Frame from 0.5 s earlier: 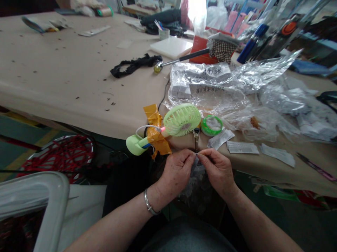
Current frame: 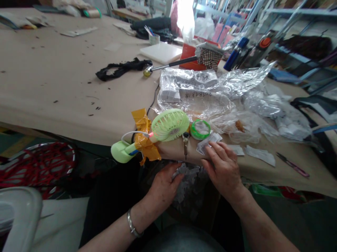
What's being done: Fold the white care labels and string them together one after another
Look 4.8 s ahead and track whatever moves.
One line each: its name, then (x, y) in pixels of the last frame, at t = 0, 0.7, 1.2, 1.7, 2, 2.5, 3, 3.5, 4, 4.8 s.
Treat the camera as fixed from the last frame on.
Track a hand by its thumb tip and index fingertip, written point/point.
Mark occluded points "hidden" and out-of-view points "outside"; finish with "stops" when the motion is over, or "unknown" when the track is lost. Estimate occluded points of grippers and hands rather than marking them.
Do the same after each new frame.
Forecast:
white care label: (209, 144) (203, 177) (200, 185) (203, 185) (203, 186) (199, 187) (200, 189) (199, 189) (198, 194) (193, 194)
white care label: hidden (231, 150) (229, 152) (220, 173) (204, 187) (200, 187) (201, 189) (200, 190) hidden hidden
white care label: hidden hidden hidden hidden hidden (265, 154) (262, 155) (256, 167) (199, 192) hidden
left hand: (182, 175)/(185, 167) (210, 168)/(209, 172) (205, 173)/(208, 176) (208, 173)/(212, 175) (212, 174)/(211, 177) (205, 174)/(207, 176) (204, 176)/(205, 178) (203, 177)/(205, 179) (209, 181)/(208, 181) (201, 179)/(201, 180)
right hand: (205, 160)/(204, 149) (209, 189)/(202, 186) (226, 163)/(224, 156) (220, 180)/(216, 180) (204, 194)/(199, 196) (235, 174)/(241, 159) (256, 170)/(255, 163) (261, 171)/(256, 165) (204, 193)/(198, 195) (197, 198)/(190, 197)

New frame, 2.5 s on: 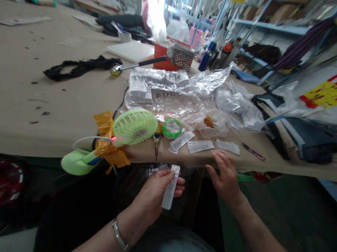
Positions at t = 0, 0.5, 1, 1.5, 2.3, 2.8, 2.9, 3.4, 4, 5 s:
white care label: (171, 187) (172, 188) (172, 189) (168, 194) (163, 195) (166, 199) (166, 200) (164, 208) (160, 200) (157, 180)
white care label: (228, 146) (228, 147) (225, 159) (168, 192) hidden hidden hidden hidden hidden hidden
left hand: (179, 173)/(181, 175) (178, 175)/(179, 177) (177, 176)/(179, 178) (181, 179)/(181, 179) (173, 179)/(173, 179) (175, 183)/(179, 190) (175, 186)/(178, 191) (177, 196)/(178, 202) (172, 186)/(173, 194) (164, 182)/(166, 189)
right hand: (206, 168)/(210, 154) (225, 161)/(224, 156) (229, 162)/(225, 157) (176, 192)/(169, 195) (171, 198)/(162, 199) (173, 180)/(176, 182) (172, 181)/(175, 183) (173, 203)/(166, 192) (170, 187)/(167, 173) (163, 177)/(165, 180)

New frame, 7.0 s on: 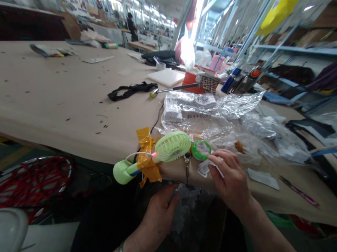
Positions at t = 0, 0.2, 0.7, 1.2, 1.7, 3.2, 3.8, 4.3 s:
white care label: hidden hidden (211, 167) (205, 202) (202, 219) (201, 225) (200, 226) (195, 225)
white care label: hidden hidden hidden (234, 174) (233, 175) (206, 225) (205, 227) hidden
white care label: hidden hidden hidden hidden (268, 178) (268, 178) (266, 183) (197, 229)
left hand: (178, 195)/(182, 188) (176, 199)/(181, 196) (184, 208)/(189, 210) (207, 191)/(211, 196) (209, 202)/(211, 201) (210, 206)/(210, 208) (208, 208)/(210, 209) (207, 213)/(204, 211)
right hand: (210, 167)/(206, 160) (206, 158)/(204, 150) (210, 183)/(207, 174) (212, 216)/(206, 219) (232, 187)/(228, 177) (253, 194)/(259, 178) (269, 197)/(265, 192) (201, 233)/(196, 236)

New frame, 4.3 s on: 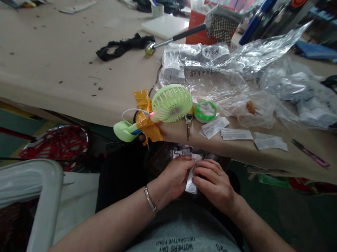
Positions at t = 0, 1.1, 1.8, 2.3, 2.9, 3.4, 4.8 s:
white care label: (193, 174) (193, 181) (194, 187) (192, 181) (187, 179) (187, 154) (187, 144)
left hand: (204, 166)/(202, 164) (205, 170)/(207, 174) (208, 178)/(206, 189) (203, 172)/(204, 176) (198, 168)/(198, 176) (189, 156)/(192, 160) (184, 143)/(188, 151)
right hand: (198, 180)/(192, 182) (200, 164)/(201, 167) (199, 180)/(194, 173) (200, 171)/(195, 161) (195, 164)/(196, 166) (191, 153)/(191, 157) (189, 143)/(188, 145)

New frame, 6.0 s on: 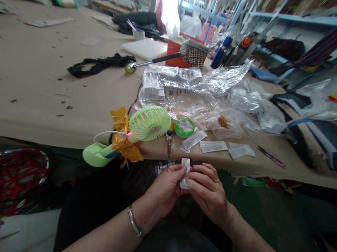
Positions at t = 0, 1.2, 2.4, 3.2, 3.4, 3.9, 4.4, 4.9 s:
white care label: (185, 174) (183, 187) (185, 188) (177, 190) (177, 190) (178, 191) (180, 202) (172, 193)
white care label: (213, 146) (184, 187) (186, 188) hidden hidden hidden hidden hidden
white care label: hidden (241, 153) (246, 153) (175, 193) (174, 192) hidden hidden hidden
left hand: (191, 169)/(192, 170) (192, 175)/(194, 177) (190, 178)/(192, 179) (186, 180)/(186, 179) (185, 177)/(185, 179) (185, 177)/(189, 182) (191, 189)/(193, 196) (182, 182)/(185, 188)
right hand: (196, 184)/(187, 180) (188, 193)/(182, 196) (245, 164)/(241, 160) (185, 197)/(178, 199) (184, 198)/(177, 199) (191, 185)/(188, 174) (188, 194)/(181, 188) (181, 184)/(177, 169)

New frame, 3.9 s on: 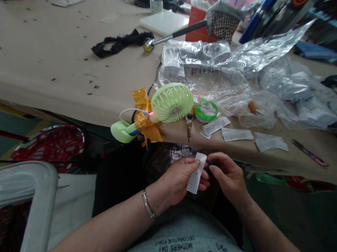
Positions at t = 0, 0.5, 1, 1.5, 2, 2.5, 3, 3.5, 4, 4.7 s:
white care label: (196, 173) (199, 183) (191, 174) (188, 171) (188, 152) (188, 146) (188, 145) hidden hidden hidden
white care label: hidden hidden hidden hidden hidden hidden hidden (214, 125) (215, 133) (203, 165)
left hand: (203, 161)/(207, 167) (209, 173)/(211, 180) (199, 166)/(203, 171) (195, 163)/(199, 171) (190, 156)/(195, 159) (187, 146)/(191, 151) (185, 143)/(190, 150) (185, 154)/(189, 150) (191, 160)/(196, 163) (208, 153)/(211, 156)
right hand: (209, 169)/(206, 159) (206, 177)/(199, 171) (199, 167)/(195, 153) (195, 157)/(195, 159) (192, 153)/(192, 157) (191, 147)/(190, 150) (192, 143)/(190, 147) (207, 148)/(204, 145) (215, 143)/(209, 140) (229, 148)/(229, 136)

